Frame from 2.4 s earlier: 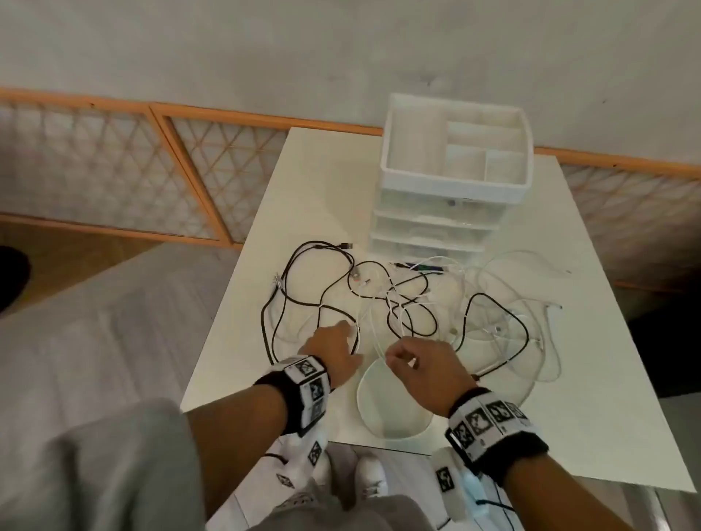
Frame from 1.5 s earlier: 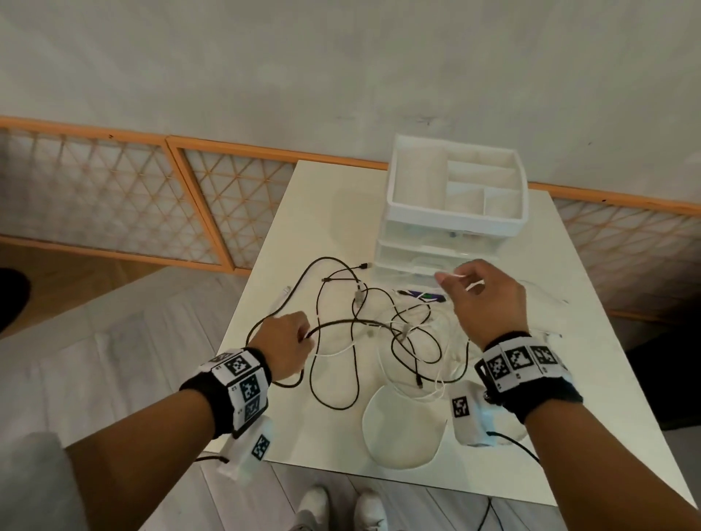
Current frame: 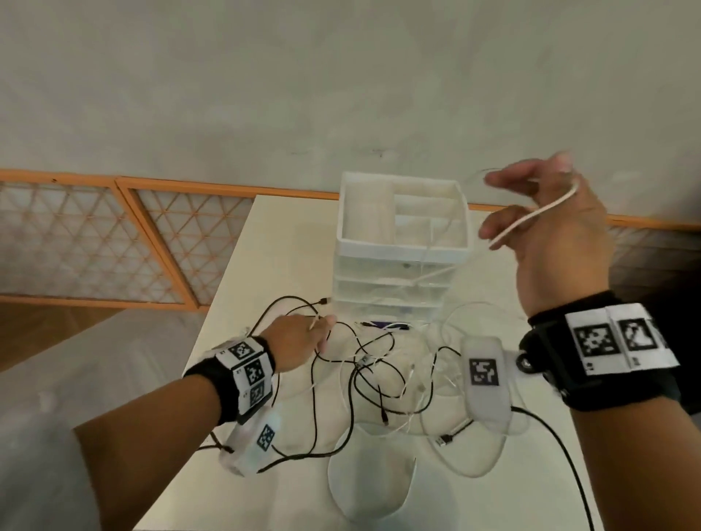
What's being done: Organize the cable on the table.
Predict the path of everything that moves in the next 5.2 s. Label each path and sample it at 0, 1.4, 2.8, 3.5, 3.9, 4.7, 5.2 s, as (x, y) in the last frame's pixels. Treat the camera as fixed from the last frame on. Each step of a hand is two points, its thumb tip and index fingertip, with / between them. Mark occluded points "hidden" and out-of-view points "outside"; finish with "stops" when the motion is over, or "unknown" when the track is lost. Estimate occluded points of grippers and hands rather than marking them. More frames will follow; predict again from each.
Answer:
bunch of black and white cables: (378, 356) (359, 377) (410, 336) (404, 317) (397, 331) (405, 325) (411, 323)
left hand: (334, 313)/(319, 352) (293, 381)/(304, 397) (354, 272)/(362, 298) (311, 295)/(314, 319) (354, 261)/(366, 278) (356, 297)/(342, 329) (406, 281)/(385, 307)
right hand: (558, 156)/(510, 180) (402, 372)/(410, 322) (484, 249)/(491, 286) (509, 228)/(526, 203) (398, 335)/(389, 297) (477, 284)/(471, 276) (396, 327)/(423, 347)

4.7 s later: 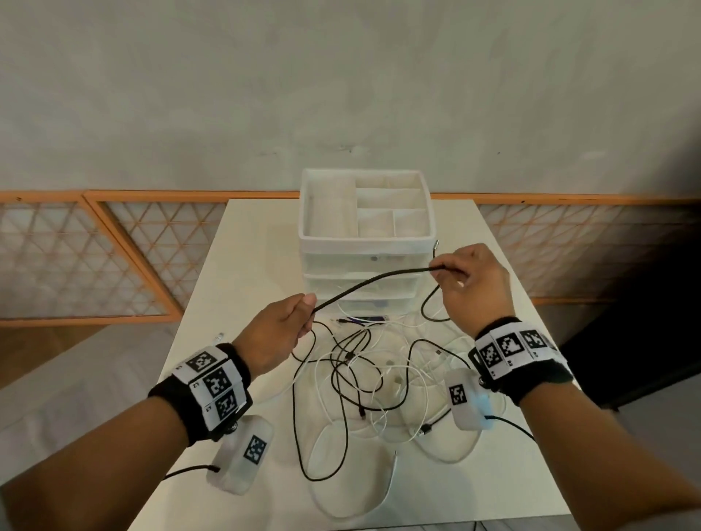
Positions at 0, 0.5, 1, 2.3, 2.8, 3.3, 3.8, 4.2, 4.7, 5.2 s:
bunch of black and white cables: (367, 317) (368, 315) (371, 331) (365, 303) (374, 315) (372, 316) (365, 310) (363, 297) (368, 306) (380, 311)
left hand: (315, 293)/(302, 327) (351, 273)/(333, 300) (286, 368)/(295, 373) (287, 238)/(275, 271) (362, 300)/(362, 333) (295, 321)/(282, 347) (286, 286)/(270, 309) (256, 270)/(253, 294) (287, 261)/(287, 282) (306, 270)/(312, 286)
right hand: (437, 271)/(431, 264) (359, 320)/(388, 339) (431, 296)/(440, 256) (428, 329)/(431, 344) (422, 200)/(400, 199) (471, 198)/(447, 196) (476, 201)/(464, 211) (487, 178)/(488, 195) (464, 254)/(458, 213) (448, 226)/(460, 189)

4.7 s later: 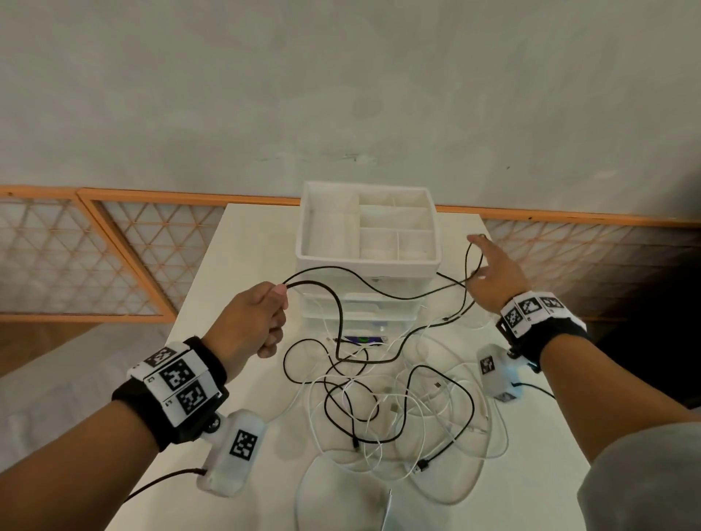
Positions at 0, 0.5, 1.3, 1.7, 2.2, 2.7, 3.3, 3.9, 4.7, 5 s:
bunch of black and white cables: (367, 334) (379, 342) (360, 335) (370, 339) (373, 334) (360, 373) (345, 357) (342, 338) (352, 351) (341, 349)
left hand: (282, 285)/(281, 308) (301, 295)/(307, 312) (280, 300)/(290, 313) (313, 284)/(316, 303) (311, 366)/(289, 391) (300, 385)/(283, 406) (280, 332)/(281, 343) (292, 289)/(296, 301) (289, 317)/(293, 332) (318, 322)/(316, 340)
right hand: (471, 281)/(466, 236) (456, 253)/(470, 214) (477, 184)/(499, 142) (445, 295)/(445, 251) (453, 285)/(452, 280) (335, 476)/(339, 457) (447, 221)/(448, 222) (379, 263)/(373, 273) (462, 242)/(483, 229) (336, 344)/(335, 336)

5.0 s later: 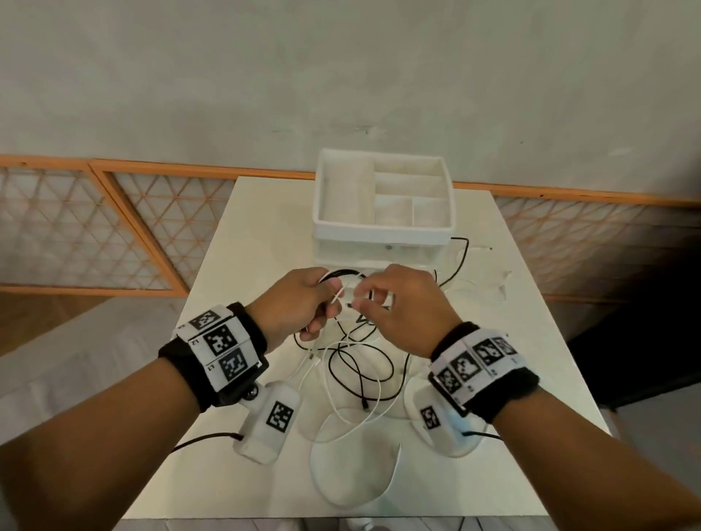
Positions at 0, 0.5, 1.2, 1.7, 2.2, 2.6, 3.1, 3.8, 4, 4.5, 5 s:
bunch of black and white cables: (359, 307) (367, 311) (365, 343) (363, 348) (351, 328) (362, 311) (356, 329) (373, 320) (372, 313) (370, 314) (392, 291)
left hand: (337, 281)/(336, 297) (336, 295)/(340, 320) (288, 378)/(261, 396) (301, 356)/(301, 381) (321, 320)/(327, 353) (323, 293)/(311, 321) (281, 278)/(274, 315) (325, 284)/(301, 323) (326, 281)/(292, 321) (310, 286)/(308, 308) (358, 282)/(337, 324)
right hand: (354, 301)/(354, 295) (382, 282)/(389, 289) (438, 320)/(445, 287) (336, 443)/(334, 432) (383, 297)/(384, 300) (424, 288)/(427, 292) (519, 171)/(503, 185) (475, 194)/(472, 191) (473, 207)/(473, 208) (491, 274)/(477, 245) (418, 298)/(434, 309)

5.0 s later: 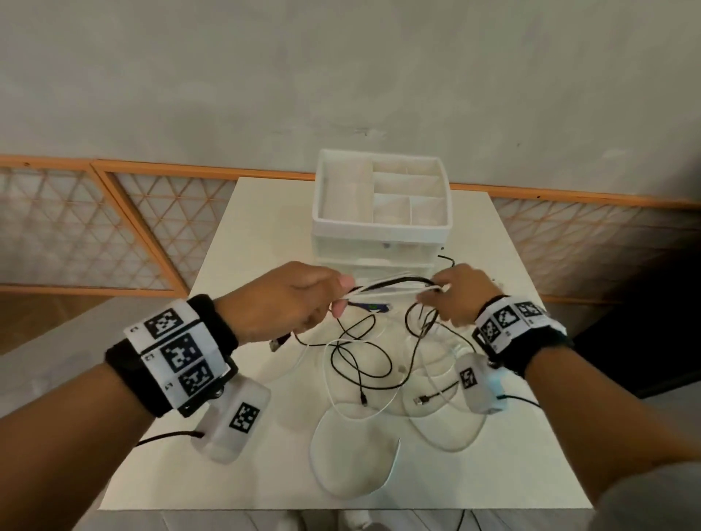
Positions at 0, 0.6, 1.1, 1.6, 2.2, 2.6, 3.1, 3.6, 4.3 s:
bunch of black and white cables: (389, 287) (370, 328) (378, 338) (374, 336) (373, 313) (358, 345) (363, 277) (343, 278) (368, 290)
left hand: (355, 276)/(336, 316) (287, 381)/(297, 386) (325, 349)/(321, 364) (319, 339)/(310, 358) (347, 288)/(340, 330) (353, 321)/(351, 353) (289, 229)/(294, 257) (243, 234)/(245, 253) (329, 278)/(321, 298)
right hand: (415, 295)/(430, 305) (413, 331)/(423, 283) (436, 397)/(427, 392) (423, 378)/(418, 378) (326, 382)/(340, 385) (327, 361)/(349, 326) (423, 327)/(423, 327) (446, 261)/(454, 290) (501, 169)/(483, 169)

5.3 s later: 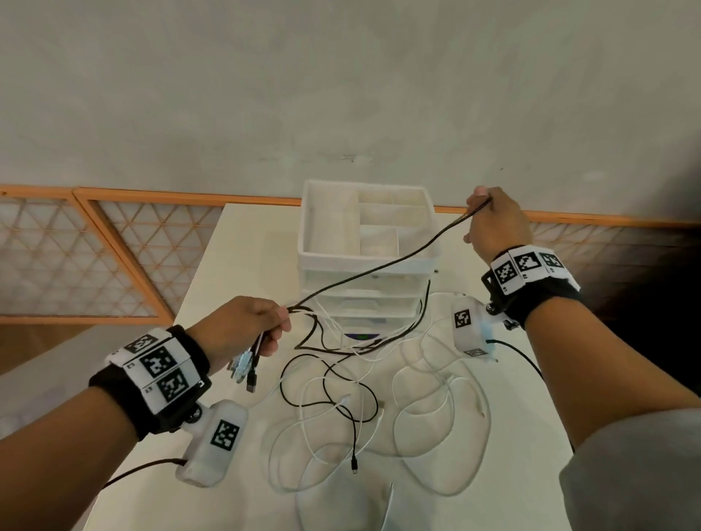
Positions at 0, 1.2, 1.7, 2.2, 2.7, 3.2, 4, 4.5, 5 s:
bunch of black and white cables: (350, 328) (342, 358) (361, 354) (348, 349) (292, 327) (306, 308) (348, 312) (335, 312) (319, 314)
left hand: (285, 309)/(288, 332) (313, 350)/(315, 359) (281, 389)/(297, 404) (285, 359)/(282, 379) (262, 316)/(255, 341) (268, 283)/(263, 303) (327, 301)/(325, 323) (280, 267)/(267, 293) (221, 256)/(217, 291)
right hand: (482, 186)/(467, 199) (333, 388)/(327, 343) (395, 346)/(395, 317) (322, 430)/(316, 407) (319, 280)/(313, 287) (339, 308)/(338, 313) (310, 374)/(314, 364) (404, 341)/(408, 356) (459, 269)/(468, 285)

